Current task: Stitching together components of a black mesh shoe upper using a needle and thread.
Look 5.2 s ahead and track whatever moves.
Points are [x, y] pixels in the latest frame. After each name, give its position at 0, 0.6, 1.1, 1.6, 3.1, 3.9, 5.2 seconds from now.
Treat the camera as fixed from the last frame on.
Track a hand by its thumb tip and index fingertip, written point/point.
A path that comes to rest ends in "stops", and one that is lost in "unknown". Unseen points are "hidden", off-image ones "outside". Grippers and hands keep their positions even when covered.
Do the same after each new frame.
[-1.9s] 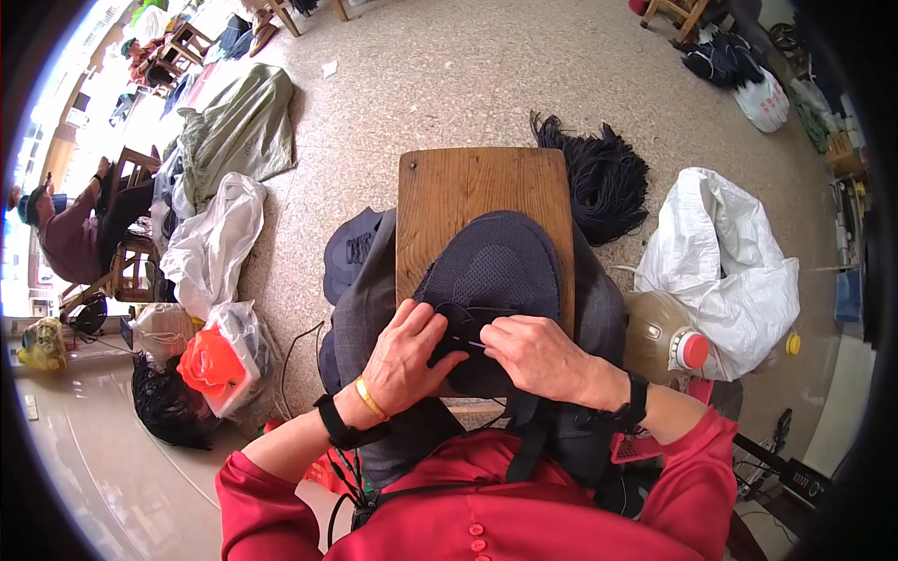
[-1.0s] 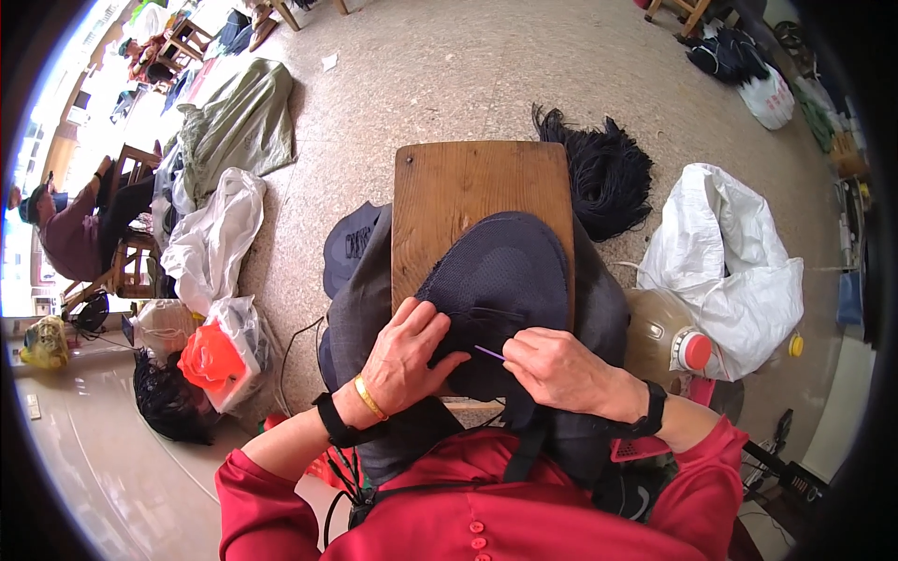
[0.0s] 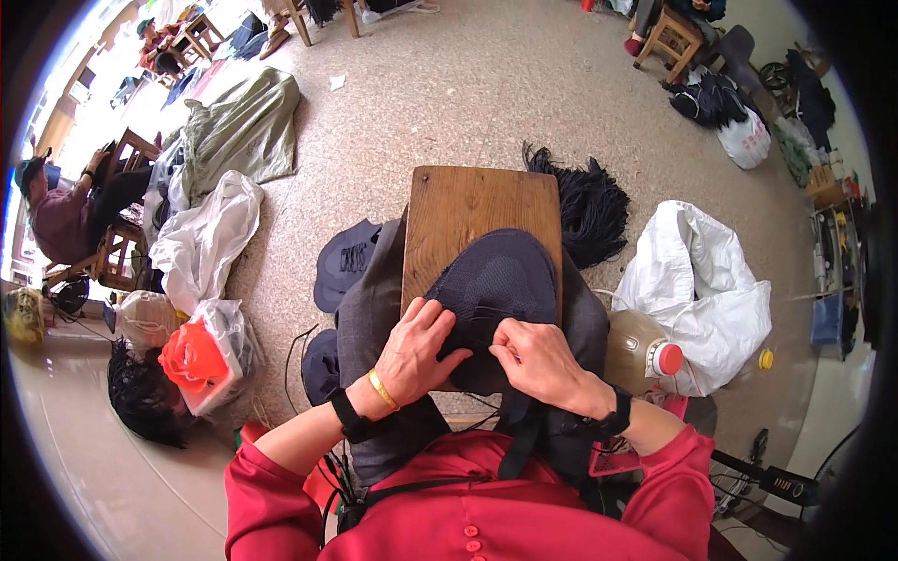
black mesh shoe upper: [492, 297] [495, 302] [494, 302] [491, 304] [489, 304] [491, 306] [466, 295]
purple needle: hidden hidden hidden [507, 360] [500, 379] [501, 337] [483, 305]
left hand: [466, 352]/[446, 335] [464, 351]/[445, 335] [470, 363]/[462, 349] [485, 378]/[479, 366] [486, 393]/[478, 393] [468, 389]/[446, 386] [442, 324]/[432, 332]
right hand: [496, 347]/[506, 344] [531, 365]/[540, 362] [522, 366]/[526, 365] [513, 365]/[508, 357] [514, 379]/[522, 363] [516, 355]/[516, 349] [503, 320]/[504, 316]

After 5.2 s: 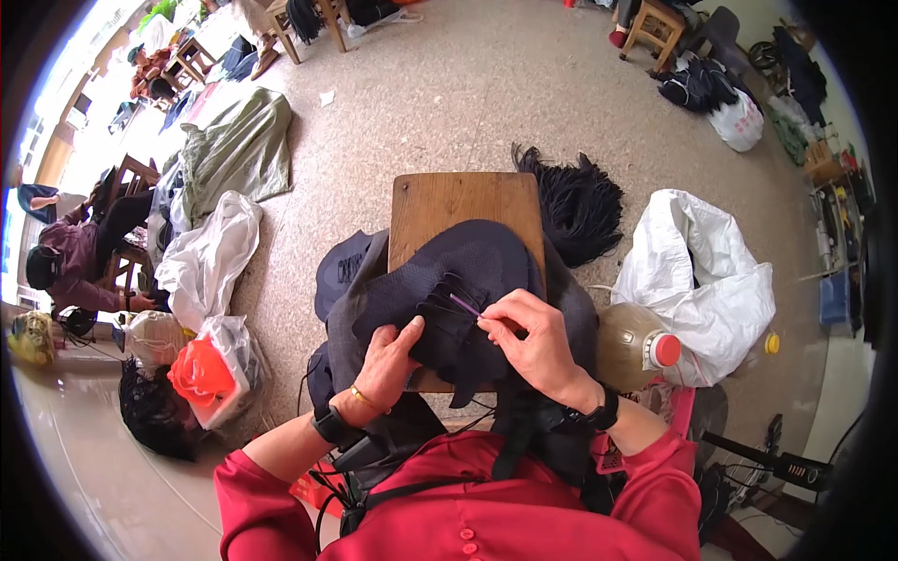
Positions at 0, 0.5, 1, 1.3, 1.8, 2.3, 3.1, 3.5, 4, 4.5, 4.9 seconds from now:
black mesh shoe upper: [452, 297] [458, 299] [463, 300] [474, 305] [485, 318] [487, 320] [488, 308] [488, 297] [493, 281] [499, 274] [492, 273]
purple needle: [466, 306] [461, 332] [466, 339] [477, 348] [489, 360] [488, 363] [486, 359] [488, 350] [494, 326] [491, 317] [481, 313]
left hand: [429, 327]/[422, 335] [439, 329]/[423, 329] [447, 330]/[438, 344] [459, 335]/[449, 346] [453, 343]/[457, 339] [455, 350]/[459, 346] [464, 331]/[466, 353] [469, 326]/[467, 329] [474, 317]/[450, 294] [487, 333]/[453, 299] [480, 332]/[445, 298]
right hand: [486, 320]/[487, 316] [483, 342]/[485, 336] [493, 351]/[481, 342] [505, 358]/[491, 347] [514, 371]/[502, 362] [508, 377]/[498, 365] [497, 372]/[493, 357] [497, 364]/[499, 353] [505, 347]/[508, 336] [506, 342]/[515, 337] [506, 341]/[508, 331]

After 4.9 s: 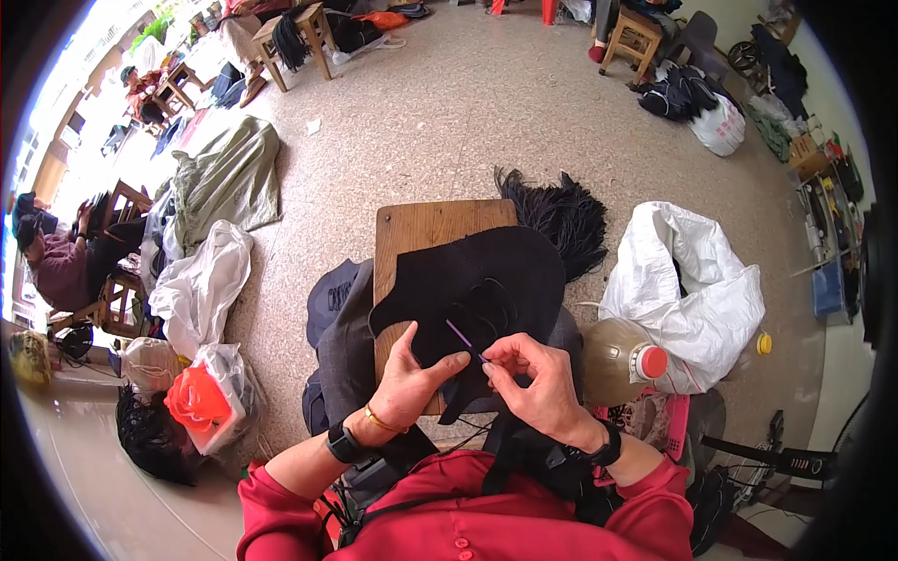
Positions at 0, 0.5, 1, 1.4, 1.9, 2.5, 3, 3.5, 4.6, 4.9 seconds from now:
black mesh shoe upper: [474, 299] [470, 308] [474, 311] [481, 314] [476, 319] [478, 320] [482, 317] stops
purple needle: [463, 338] [447, 338] [453, 347] [466, 345] [475, 350] [471, 343] [466, 335] [467, 331] [465, 323] [467, 319]
left hand: [464, 356]/[431, 324] [464, 358]/[449, 325] [464, 371]/[445, 331] [472, 381]/[454, 334] [473, 371]/[458, 324] [468, 361]/[456, 321] [465, 356]/[453, 320] [463, 352]/[455, 320] [464, 343]/[458, 366] [465, 342]/[462, 360]
right hand: [489, 364]/[490, 354] [472, 366]/[474, 353] [471, 361]/[476, 353] [469, 353]/[477, 348] [470, 322]/[480, 326] [465, 321]/[474, 328] [460, 309]/[471, 315] [460, 305]/[469, 314] [456, 297]/[464, 310] [460, 291]/[466, 306]

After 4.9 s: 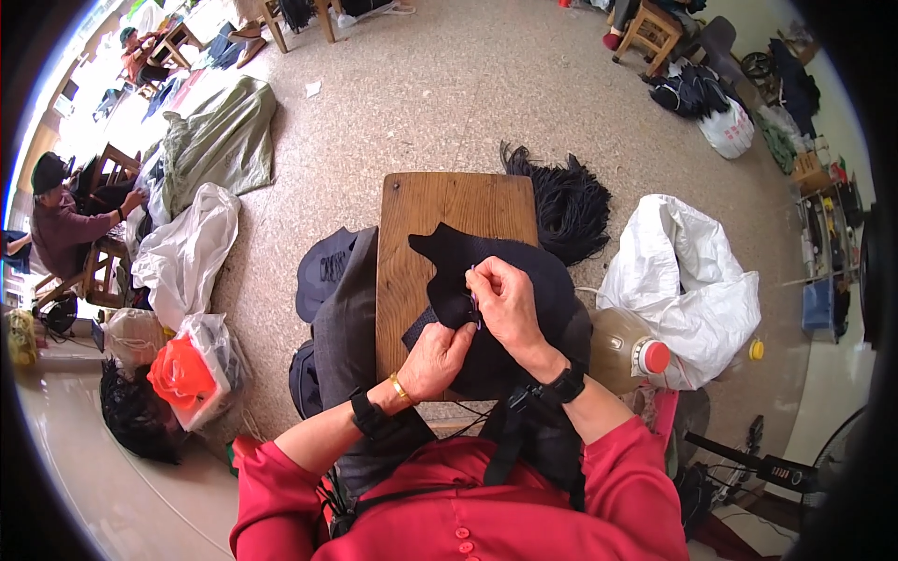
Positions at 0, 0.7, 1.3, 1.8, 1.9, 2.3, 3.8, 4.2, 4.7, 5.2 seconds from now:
purple needle: [476, 300] [477, 295] [477, 289] [474, 289] stops
right hand: [470, 270]/[475, 286] [475, 264]/[476, 279] [473, 272]/[482, 286] [469, 269]/[476, 284] [468, 269]/[476, 283] [469, 265]/[474, 279] [481, 270]/[478, 276] [484, 320]/[486, 308] [483, 322]/[492, 312] [481, 305]/[485, 301]

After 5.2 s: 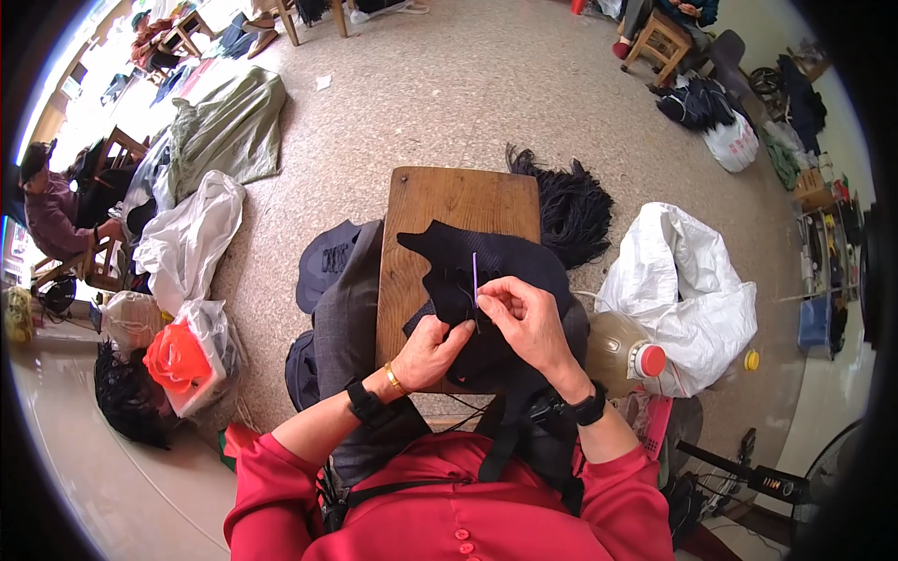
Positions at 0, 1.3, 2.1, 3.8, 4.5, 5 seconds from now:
black mesh shoe upper: [487, 286] [493, 291] [494, 295] [527, 342] [492, 291] [490, 293]
purple needle: [474, 278] [484, 278] [482, 280] [495, 239] [505, 305] [501, 311]
left hand: [470, 321]/[456, 346] [472, 324]/[473, 342] [486, 328]/[473, 344] [517, 387]/[499, 399] [484, 331]/[503, 364] [454, 360]/[447, 348]
right hand: [483, 299]/[487, 295] [478, 280]/[483, 293] [478, 273]/[481, 290] [493, 231]/[493, 249] [505, 322]/[507, 322] [504, 330]/[511, 327]

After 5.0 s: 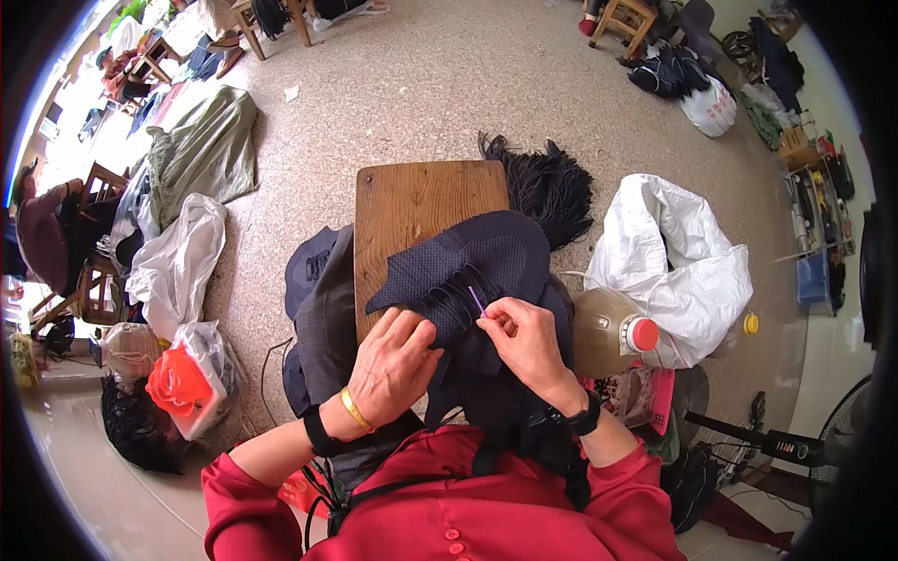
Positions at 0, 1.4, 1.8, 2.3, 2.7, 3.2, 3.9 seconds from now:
black mesh shoe upper: [463, 283] [445, 282] stops
purple needle: [477, 300] [461, 310] [462, 297] [471, 286] [466, 300] stops
left hand: [435, 355]/[426, 344] [424, 339]/[413, 319] [427, 328]/[415, 315] stops

